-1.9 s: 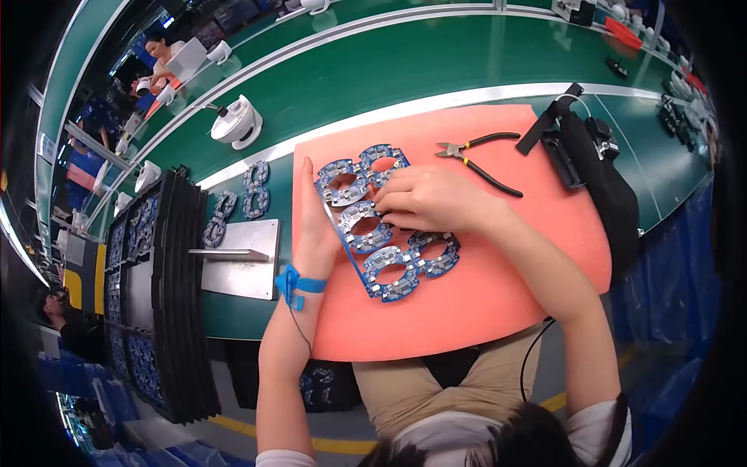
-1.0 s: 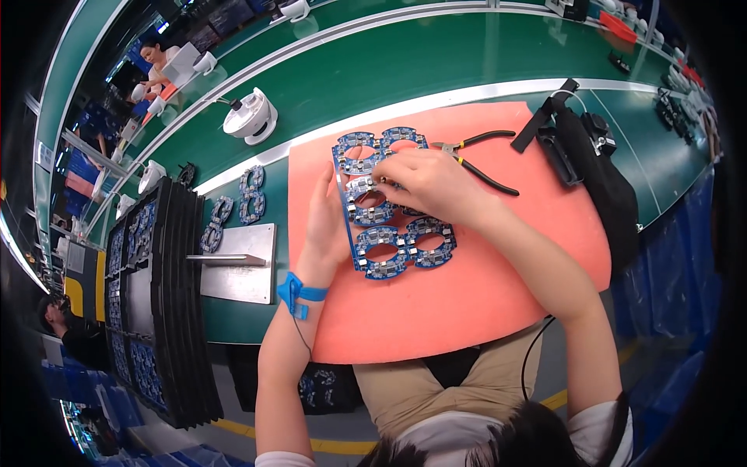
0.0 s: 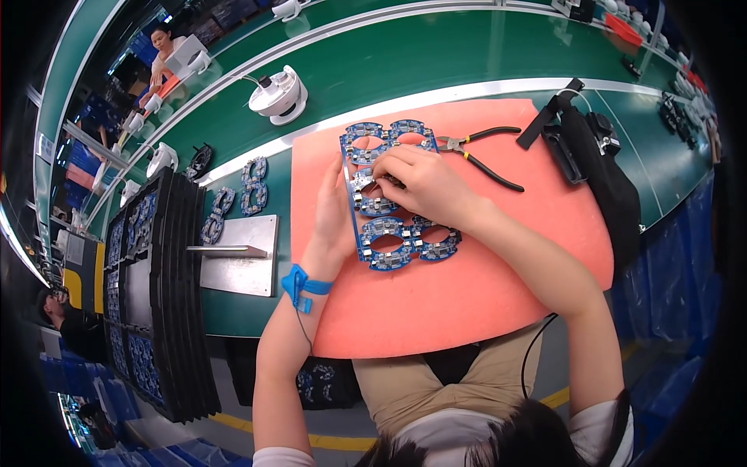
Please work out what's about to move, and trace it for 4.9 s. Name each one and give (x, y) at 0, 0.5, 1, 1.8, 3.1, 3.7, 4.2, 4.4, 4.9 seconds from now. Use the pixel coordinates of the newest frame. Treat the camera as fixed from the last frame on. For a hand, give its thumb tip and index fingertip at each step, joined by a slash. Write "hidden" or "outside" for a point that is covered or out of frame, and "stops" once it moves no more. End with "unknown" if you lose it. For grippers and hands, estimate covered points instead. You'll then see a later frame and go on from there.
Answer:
blue circuit board panel: (398, 195) (398, 196) (395, 192) (388, 190) (382, 186) (380, 184) (372, 180) (366, 179) (363, 179)
left hand: (340, 154)/(371, 136) (340, 156)/(380, 149) (338, 155)/(375, 138) (332, 154)/(371, 138) (330, 151)/(371, 135) (322, 152)/(362, 136) (312, 153)/(343, 136) (316, 148)/(351, 135) (306, 155)/(344, 135)
right hand: (382, 185)/(380, 176) (365, 190)/(360, 176) (371, 187)/(368, 167) (390, 189)/(390, 181) (426, 169)/(421, 162) (414, 165)/(410, 154) (411, 181)/(400, 174) (414, 195)/(411, 191) (427, 194)/(420, 184)

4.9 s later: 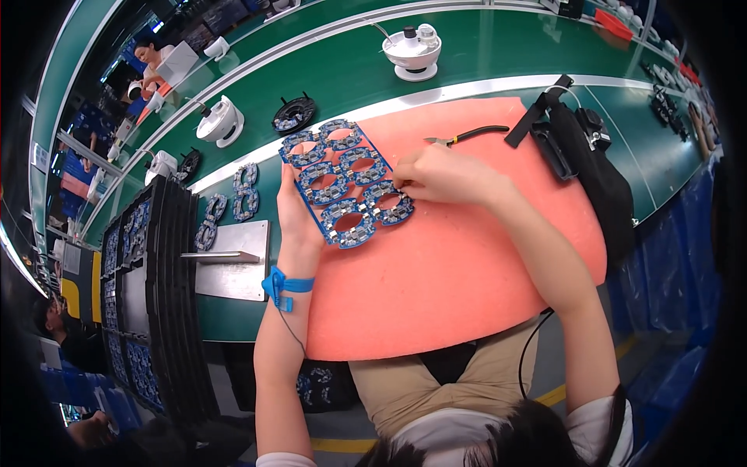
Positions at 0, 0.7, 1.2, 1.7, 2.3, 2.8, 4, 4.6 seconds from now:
blue circuit board panel: (345, 180) (344, 179) (342, 179) (344, 179) (343, 179) (344, 176) (302, 181) (286, 197)
white dome camera housing: (412, 51) (412, 51) (412, 51) (412, 51) (412, 51) (412, 51) (462, 33) (373, 277)
left hand: (288, 158)/(325, 137) (292, 159)/(328, 137) (286, 159)/(330, 136) (289, 159)/(330, 137) (290, 158)/(329, 137) (285, 158)/(324, 138) (276, 168)/(258, 168) (275, 182)/(258, 168)
right hand: (410, 193)/(402, 183) (386, 208)/(381, 201) (376, 215)/(370, 207) (352, 228)/(345, 219) (358, 243)/(353, 234) (358, 232)/(357, 221) (494, 51)/(487, 40) (445, 283)/(422, 260)

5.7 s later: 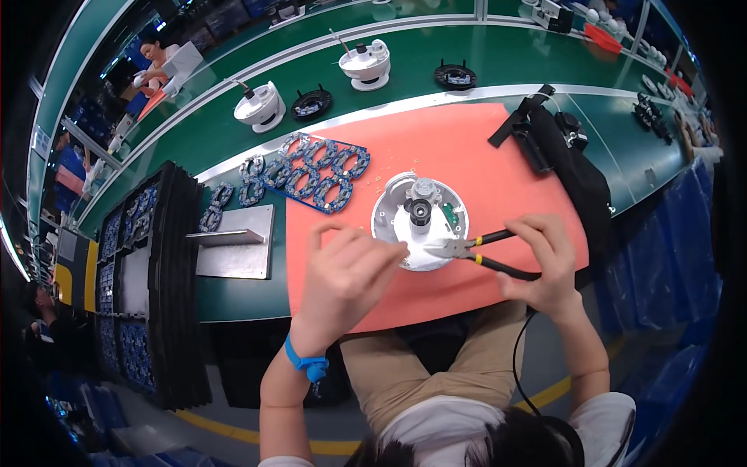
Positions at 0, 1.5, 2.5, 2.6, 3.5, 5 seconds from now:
black and yellow cutters: (476, 250) (425, 248) (463, 188) stops
white dome camera housing: (420, 221) (420, 221) (389, 226) (387, 223) (265, 87) (326, 56)
white dome camera housing: (260, 107) (260, 107) (260, 107) (260, 107) (260, 107) (407, 118)
left hand: (396, 255)/(398, 250) (365, 233)/(364, 230) (304, 243)/(302, 245) (308, 243)/(305, 244) (406, 206)/(401, 190) (368, 109)/(359, 116)
right hand: (502, 271)/(514, 226) (457, 269)/(467, 227) (431, 268)/(420, 252) (431, 263)/(421, 247) (290, 96)/(286, 91) (469, 215)/(474, 183)

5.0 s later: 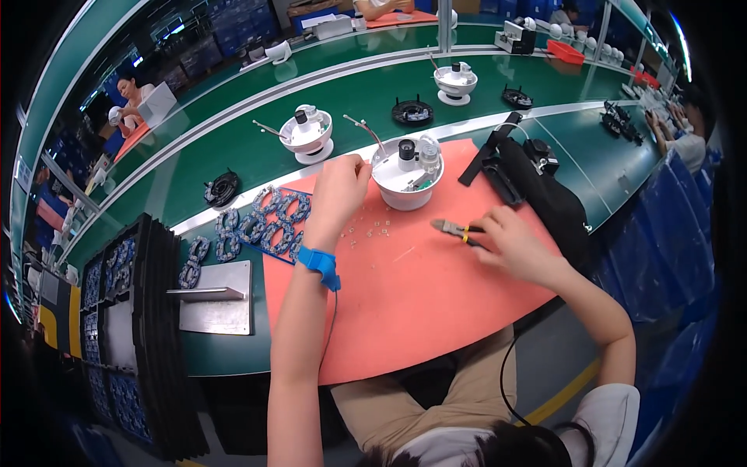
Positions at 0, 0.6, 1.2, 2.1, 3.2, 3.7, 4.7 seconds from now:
black and yellow cutters: (467, 235) (403, 113) (401, 133) (435, 262) stops
white dome camera housing: (455, 82) (455, 82) (455, 82) (455, 82) (455, 82) (516, 73) (512, 55)
white dome camera housing: (407, 172) (407, 171) (407, 171) (407, 171) (335, 105) (446, 89) (446, 89)
left hand: (368, 167)/(360, 174) (367, 143)/(362, 150) (367, 142)/(361, 149) (375, 245)/(367, 248) (381, 249)/(372, 250) stops
right hand: (477, 252)/(476, 222) (426, 117)/(412, 96) (424, 136)/(415, 124) (454, 274)/(435, 246) (332, 123)/(330, 119) (509, 85)/(512, 77) (532, 59)/(534, 55)

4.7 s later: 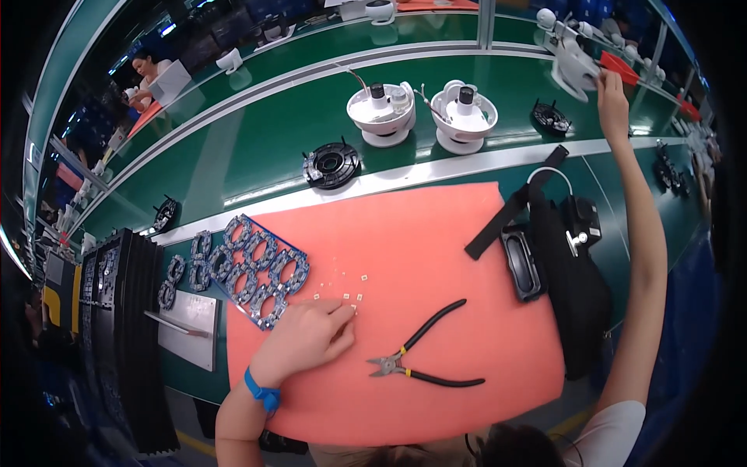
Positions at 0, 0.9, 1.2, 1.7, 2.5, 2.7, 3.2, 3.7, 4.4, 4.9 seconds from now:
black and yellow cutters: (406, 362) (406, 362) (406, 362) (435, 312) (418, 288) (419, 286) (437, 294) (396, 359) stops
white dome camera housing: (574, 68) (397, 277) (396, 268) (400, 261) (400, 261) (400, 261) (400, 261) (400, 261) (379, 136) (415, 156)
left hand: (351, 326)/(345, 321) (373, 304)/(363, 283) (390, 292)/(392, 281) (363, 261)/(364, 251) (362, 262)/(362, 249) (361, 261)/(361, 250) (354, 257)/(356, 251) (338, 323)/(338, 322) (356, 315)/(358, 307) (348, 302)/(350, 293)
right hand: (599, 79)/(603, 75) (439, 363)/(443, 302) (441, 390)/(441, 323) (479, 328)/(496, 289) (462, 306)/(477, 268) (462, 305)/(477, 270) (473, 316)/(491, 284) (438, 337)/(435, 306) (410, 137)/(412, 125) (486, 196)/(486, 194)

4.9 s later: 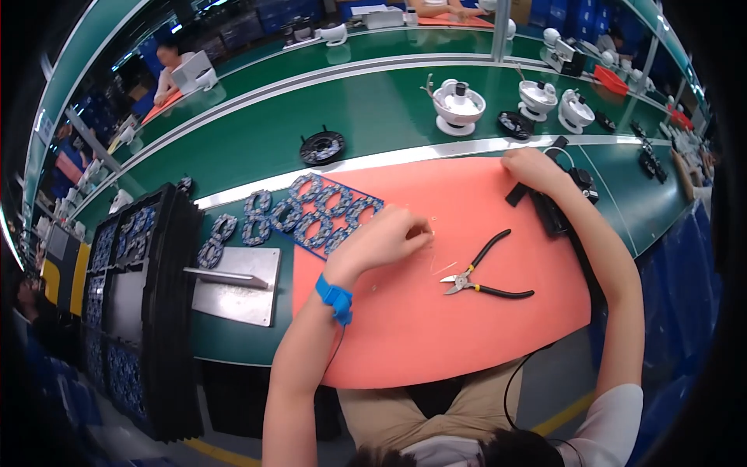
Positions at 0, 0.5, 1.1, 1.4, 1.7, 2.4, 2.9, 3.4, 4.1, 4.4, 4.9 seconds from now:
blue circuit board panel: (326, 215) (336, 219) (347, 207) (361, 186) (365, 172) (364, 180) (367, 182) (373, 182) (369, 183) (378, 178) (362, 174)
left hand: (427, 238)/(424, 233) (317, 176)/(308, 172) (313, 161)/(303, 142) (319, 151)/(289, 125) (306, 153)/(338, 143) (306, 152)/(345, 144) (311, 153)/(345, 147) (321, 154)/(359, 154) (317, 158)/(352, 153) (319, 162)/(352, 151) (306, 161)/(332, 151)
right hand: (513, 168)/(512, 168) (439, 227)/(436, 219) (411, 196)/(406, 185) (415, 196)/(404, 195) (424, 190)/(412, 187) (430, 212)/(422, 204) (420, 228)/(415, 216) (414, 230)/(411, 221) (407, 238)/(402, 231) (406, 247)/(398, 243) (421, 235)/(419, 226)

